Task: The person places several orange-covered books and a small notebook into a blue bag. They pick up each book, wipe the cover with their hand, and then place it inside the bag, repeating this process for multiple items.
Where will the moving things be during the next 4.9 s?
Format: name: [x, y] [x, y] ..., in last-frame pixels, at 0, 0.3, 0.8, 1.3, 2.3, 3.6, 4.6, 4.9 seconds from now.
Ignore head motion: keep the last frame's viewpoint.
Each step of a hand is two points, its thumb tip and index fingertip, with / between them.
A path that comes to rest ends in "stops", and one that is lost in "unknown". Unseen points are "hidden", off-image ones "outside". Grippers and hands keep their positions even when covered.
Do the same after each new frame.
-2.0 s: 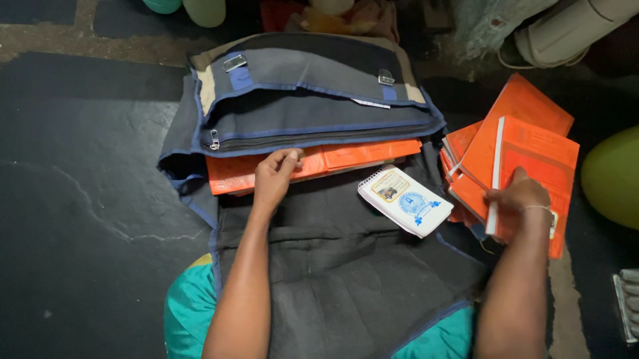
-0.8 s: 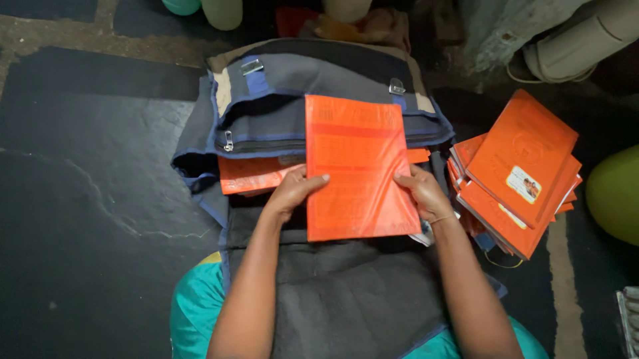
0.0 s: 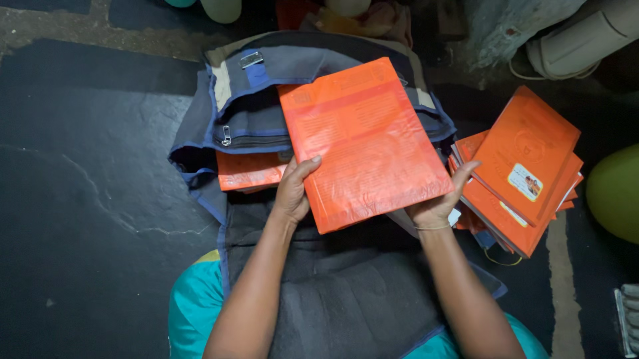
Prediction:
thick orange-covered book: [361, 145] [362, 142] [367, 141] [400, 219] [380, 196] [278, 165] stops
small white spiral notebook: [407, 219] [407, 219] [407, 219] [407, 219] [407, 219] [407, 219] [407, 219] [403, 205]
left hand: [316, 160]/[318, 141] [313, 155]/[318, 140] [309, 150]/[325, 151] [254, 134]/[271, 149] [256, 137]/[260, 169] [261, 141]/[262, 174] [264, 136]/[287, 150] [271, 137]/[291, 150]
right hand: [479, 163]/[413, 141] [477, 184]/[418, 145] [396, 173]/[403, 154] [460, 201]/[443, 176] [435, 180]/[430, 178] [291, 167]/[282, 193] [317, 195]/[318, 170] [407, 196]/[425, 180]

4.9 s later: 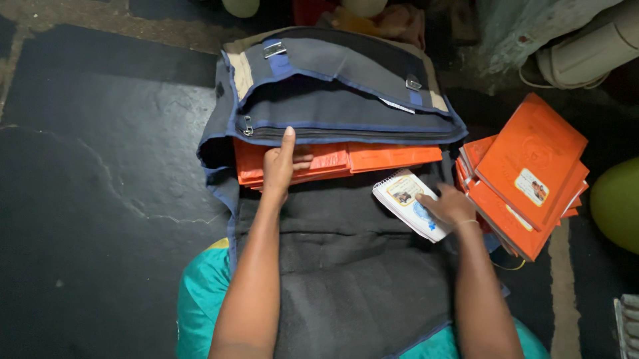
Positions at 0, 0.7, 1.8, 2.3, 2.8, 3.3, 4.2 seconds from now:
small white spiral notebook: [412, 205] [405, 220] [292, 153] [289, 148] [265, 149] stops
long orange-covered book with picture label: [531, 161] [531, 161] [531, 161] [531, 161] [531, 161] [535, 161] [530, 144]
left hand: [289, 131]/[306, 145] [270, 131]/[267, 163] [276, 131]/[275, 162] [271, 131]/[273, 161] [269, 132]/[274, 158] [268, 130]/[285, 136] [289, 129]/[303, 145]
right hand: [416, 197]/[434, 182] [424, 215]/[416, 204] [307, 152]/[317, 152] [297, 156]/[307, 161] [373, 183]/[383, 160] [467, 176]/[523, 167] [622, 166]/[618, 159]

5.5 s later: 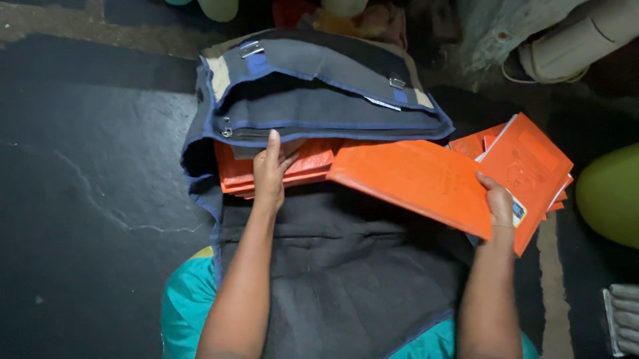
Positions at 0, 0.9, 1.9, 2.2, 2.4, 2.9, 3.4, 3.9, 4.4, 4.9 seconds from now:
long orange-covered book with picture label: [419, 182] [387, 162] [382, 151] [371, 157] [373, 157] [377, 153] [374, 154] [374, 154] [374, 154] hidden
orange-covered book with blue picture label: [521, 175] [521, 175] [521, 175] [521, 175] [521, 175] [521, 175] [520, 179] [523, 178] [437, 132] [382, 149]
left hand: [273, 131]/[294, 142] [282, 135]/[281, 165] [285, 140]/[303, 144] [285, 140]/[301, 149] [286, 139]/[301, 148] [287, 139]/[303, 154] [287, 141]/[302, 151] [291, 144]/[305, 150] [328, 163]/[348, 174] [337, 185]/[340, 164]
right hand: [480, 173]/[471, 172] [403, 170]/[397, 175] [384, 156]/[380, 162] [369, 163]/[367, 180] [369, 161]/[367, 180] [370, 159]/[368, 185] [442, 196]/[475, 168] [476, 174]/[490, 166] [398, 175]/[414, 157] [328, 203]/[334, 172]

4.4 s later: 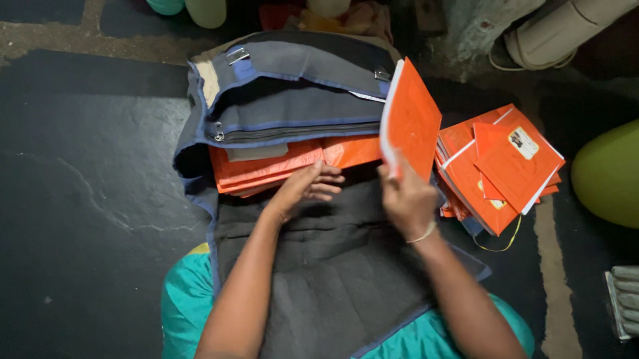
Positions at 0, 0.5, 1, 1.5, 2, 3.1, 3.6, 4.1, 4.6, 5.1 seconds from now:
orange-covered book with blue picture label: [410, 125] [363, 145] [346, 154] stops
left hand: [316, 162]/[337, 172] [324, 182]/[328, 162] [294, 161]/[297, 156] stops
right hand: [383, 169]/[398, 151] [317, 200]/[322, 170] [313, 188]/[318, 150] [374, 133]/[403, 113] [366, 165]/[362, 146] [364, 163]/[360, 150] [364, 162]/[360, 148] [364, 160]/[363, 152] [358, 142]/[370, 137] [358, 145]/[370, 138]

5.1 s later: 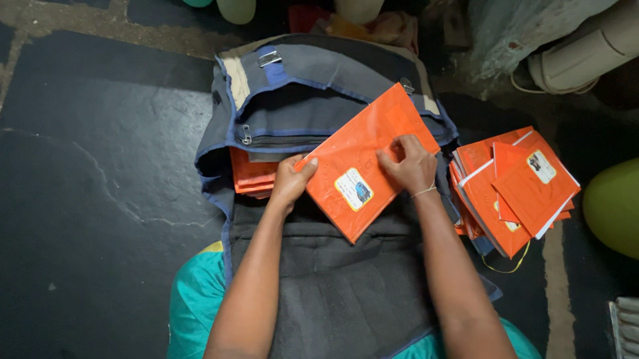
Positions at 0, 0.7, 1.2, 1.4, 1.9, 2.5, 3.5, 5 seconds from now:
right hand: [382, 152]/[396, 146] [316, 193]/[321, 154] [374, 109]/[399, 86] [375, 108]/[405, 91] [329, 169]/[347, 134] [350, 194]/[362, 156] [384, 157]/[410, 129] [388, 152]/[408, 128]

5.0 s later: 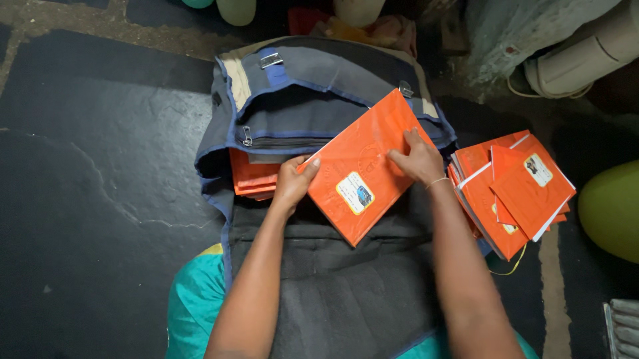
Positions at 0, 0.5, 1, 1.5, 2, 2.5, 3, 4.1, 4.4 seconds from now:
orange-covered book with blue picture label: [369, 166] [369, 165] [369, 165] [369, 165] [370, 164] [369, 164] [370, 164] [373, 168] [390, 168]
right hand: [388, 154]/[408, 130] [381, 158]/[406, 134] [388, 157]/[408, 130] [383, 159]/[408, 131] [382, 158]/[409, 131] [388, 153]/[409, 130] [393, 150]/[410, 131] [439, 170]/[427, 172] [428, 169]/[422, 162]

